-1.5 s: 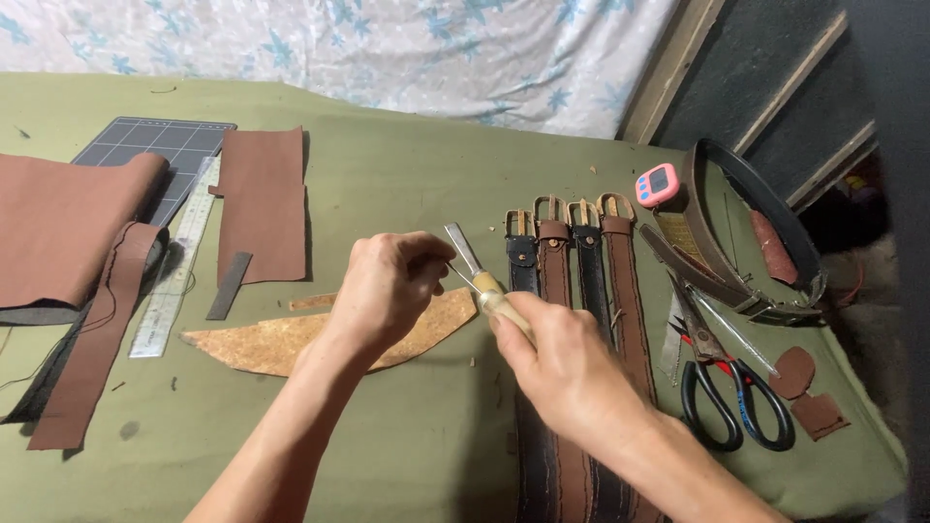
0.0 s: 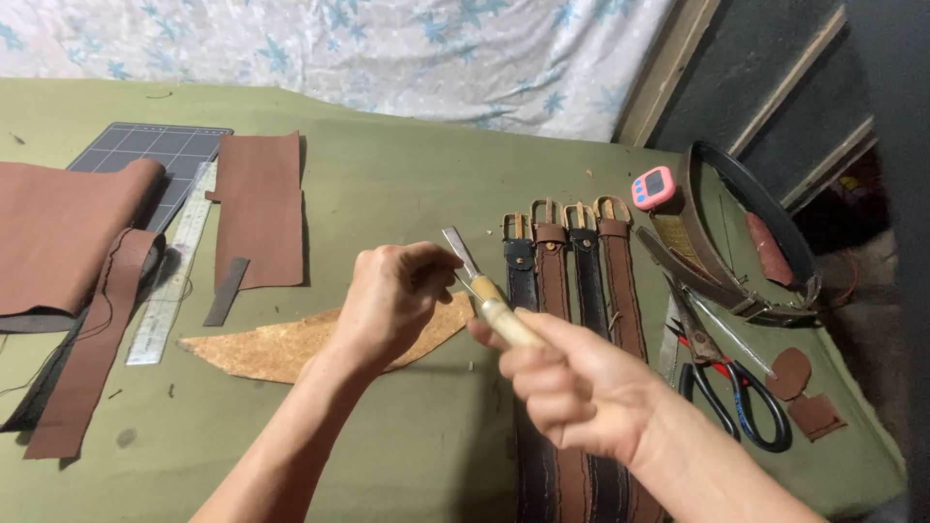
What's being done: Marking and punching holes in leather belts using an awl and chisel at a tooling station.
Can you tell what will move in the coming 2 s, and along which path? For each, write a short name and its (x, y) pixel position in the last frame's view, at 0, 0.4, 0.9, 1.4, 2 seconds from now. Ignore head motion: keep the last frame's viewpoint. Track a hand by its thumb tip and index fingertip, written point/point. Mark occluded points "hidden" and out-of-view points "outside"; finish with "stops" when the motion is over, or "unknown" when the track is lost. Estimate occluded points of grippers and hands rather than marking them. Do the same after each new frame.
right hand: (517, 310)/(478, 333) (523, 307)/(496, 317) (519, 308)/(487, 341) (514, 313)/(480, 349) (524, 308)/(494, 316)

